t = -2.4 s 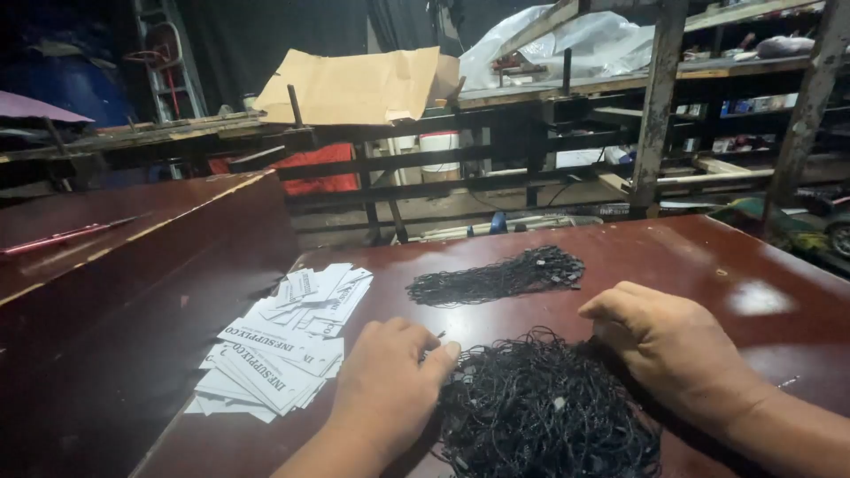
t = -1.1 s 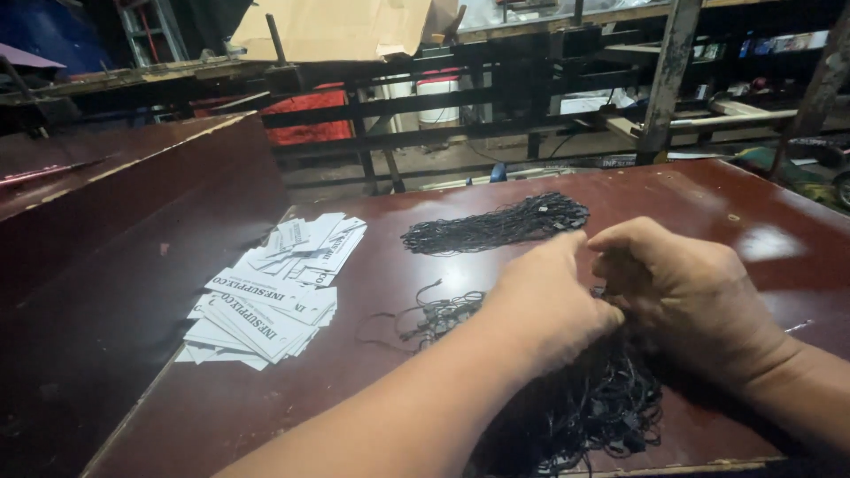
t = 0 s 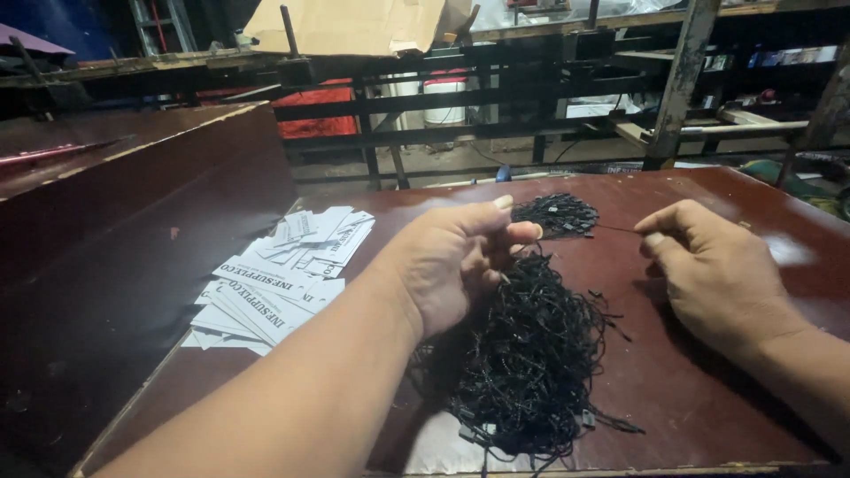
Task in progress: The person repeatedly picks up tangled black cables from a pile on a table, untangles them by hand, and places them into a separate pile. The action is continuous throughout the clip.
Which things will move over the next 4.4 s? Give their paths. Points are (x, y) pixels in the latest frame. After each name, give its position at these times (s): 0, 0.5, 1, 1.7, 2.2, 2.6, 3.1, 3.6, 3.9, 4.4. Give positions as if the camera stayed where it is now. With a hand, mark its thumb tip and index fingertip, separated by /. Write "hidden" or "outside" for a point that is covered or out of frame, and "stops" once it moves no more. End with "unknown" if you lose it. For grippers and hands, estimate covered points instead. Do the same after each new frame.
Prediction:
black tag cord: (584, 223) (579, 225) (542, 257) (536, 251) (520, 248) (517, 251) (520, 255) (516, 254) (514, 248) (512, 245)
left hand: (515, 203)/(518, 217) (495, 212)/(507, 228) (446, 262)/(442, 276) (452, 249)/(454, 263) (423, 233)/(424, 250) (432, 245)/(430, 265) (454, 265)/(444, 260) (467, 269)/(439, 254) (466, 267)/(438, 257) (461, 266)/(432, 253)
right hand: (651, 241)/(636, 237) (667, 233)/(654, 230) (635, 257)/(624, 257) (617, 244)/(609, 250) (612, 237)/(606, 245) (590, 238)/(598, 244) (603, 260)/(597, 252) (590, 279)/(581, 275) (581, 270)/(582, 252) (583, 277)/(580, 257)

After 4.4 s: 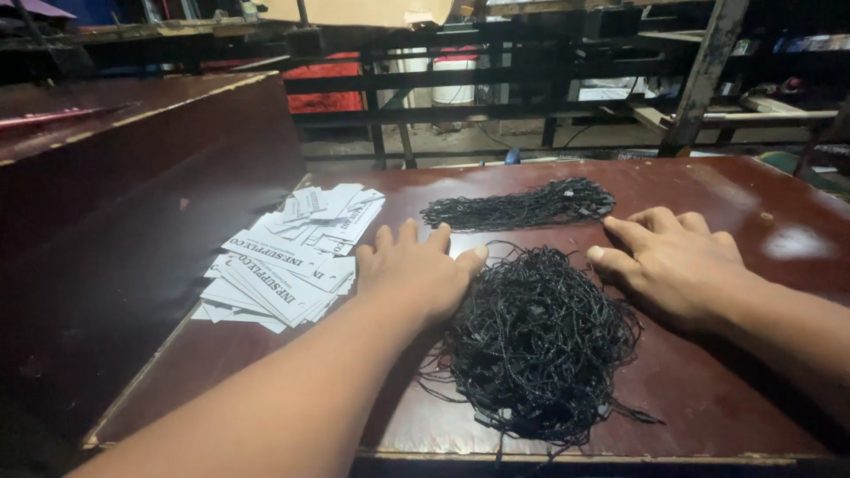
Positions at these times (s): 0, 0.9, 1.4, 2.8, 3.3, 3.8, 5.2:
black tag cord: hidden hidden hidden (592, 255) (588, 249) (607, 248) (614, 240)
tangled pile of black cords: (538, 343) (538, 343) (538, 343) (553, 313) (550, 313) (548, 313) (542, 320)
left hand: (477, 246)/(445, 232) (472, 232)/(439, 213) (458, 211)/(451, 228) (511, 211)/(479, 193) (582, 297)/(532, 284) (577, 296)/(533, 260) (609, 268)/(601, 269)
right hand: (600, 261)/(597, 241) (584, 243)/(594, 225) (590, 278)/(582, 276) (616, 254)/(607, 265) (602, 257)/(600, 277) (619, 245)/(626, 259) (629, 244)/(636, 226)

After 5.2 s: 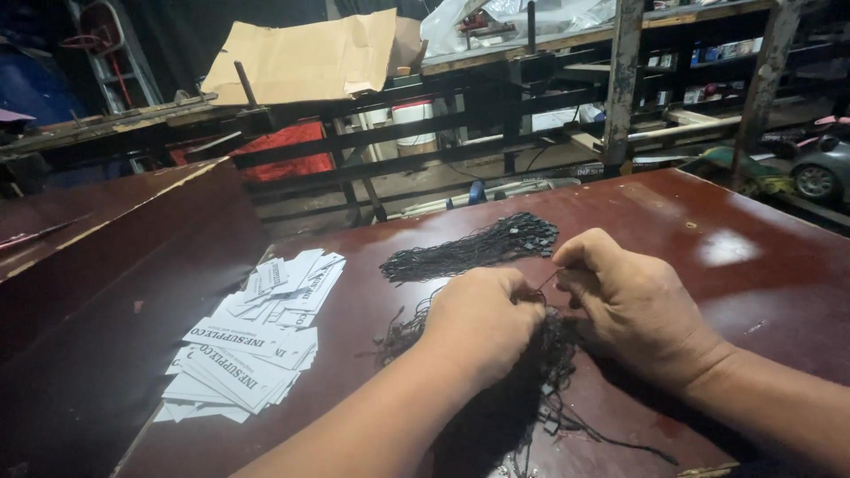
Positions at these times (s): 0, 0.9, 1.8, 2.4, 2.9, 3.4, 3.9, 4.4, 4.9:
black tag cord: (545, 283) (556, 289) (532, 234) (498, 276) (488, 295) (473, 295) (481, 286) stops
left hand: (541, 312)/(538, 311) (481, 279)/(471, 230) (472, 222)/(464, 238) (403, 288)/(390, 323) (424, 300)/(412, 328) (390, 275)/(378, 323) (384, 285)/(391, 313) (383, 283)/(378, 325) (383, 290)/(383, 315)
right hand: (559, 283)/(562, 266) (579, 258)/(576, 253) (600, 250)/(592, 250) (591, 257)/(584, 261) (550, 301)/(557, 300) (552, 291)/(552, 292) (574, 270)/(568, 274) stops

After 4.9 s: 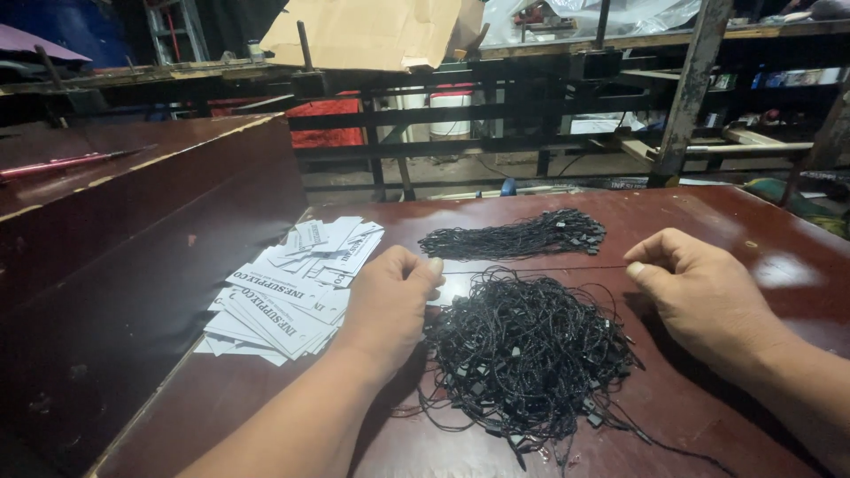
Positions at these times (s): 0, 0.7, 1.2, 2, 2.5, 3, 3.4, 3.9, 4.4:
black tag cord: (534, 270) (533, 269) (531, 267) (525, 254) (515, 271) (522, 269) (526, 264) (521, 261) (517, 260)
left hand: (437, 260)/(434, 284) (430, 261)/(432, 280) (430, 264)/(433, 283) (442, 232)/(451, 251) (425, 261)/(428, 270) (440, 281)/(442, 263) (464, 268)/(442, 274) (472, 263)/(441, 256) (476, 267)/(438, 251)
right hand: (635, 267)/(627, 270) (638, 270)/(626, 269) (630, 267)/(626, 275) (600, 255)/(601, 262) (588, 261)/(596, 261) (607, 275)/(597, 263) (598, 275)/(597, 262) (583, 275)/(592, 253) (586, 278)/(587, 251)

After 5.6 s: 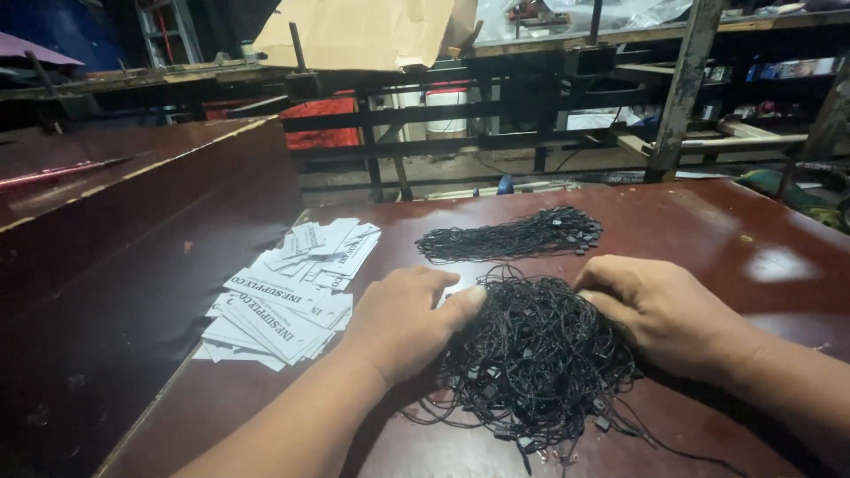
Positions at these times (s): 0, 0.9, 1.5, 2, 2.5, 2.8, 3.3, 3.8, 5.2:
black tag cord: hidden hidden (583, 293) (595, 276) (590, 290) hidden hidden hidden hidden
left hand: (480, 289)/(457, 281) (472, 282)/(462, 302) (469, 281)/(459, 309) (469, 277)/(452, 317) (469, 279)/(459, 305) (468, 278)/(459, 302) (469, 280)/(459, 302) (469, 280)/(458, 303) (468, 276)/(456, 315)
right hand: (577, 296)/(582, 305) (605, 302)/(582, 295) (593, 291)/(605, 292) (632, 256)/(611, 272) (600, 284)/(602, 297) (577, 305)/(603, 320) (602, 296)/(598, 297) (584, 290)/(608, 304) (588, 305)/(593, 309)

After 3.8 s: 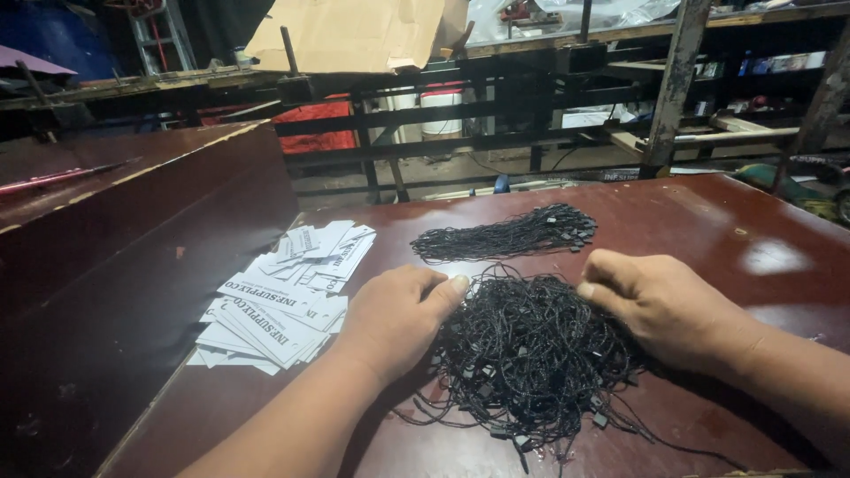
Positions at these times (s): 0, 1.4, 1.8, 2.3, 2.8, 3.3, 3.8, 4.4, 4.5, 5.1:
left hand: (462, 280)/(452, 303) (461, 276)/(450, 315) (460, 276)/(441, 321) (460, 276)/(446, 318) (460, 277)/(446, 317) (459, 278)/(450, 305) (458, 275)/(447, 311) (455, 274)/(447, 300) (454, 275)/(448, 298) (452, 272)/(451, 291)
right hand: (578, 287)/(603, 301) (583, 302)/(588, 306) (590, 299)/(578, 302) (593, 277)/(601, 281) (598, 291)/(575, 274) (604, 286)/(584, 261) (584, 296)/(588, 291) (608, 276)/(581, 270) (612, 283)/(588, 278) (600, 271)/(598, 273)

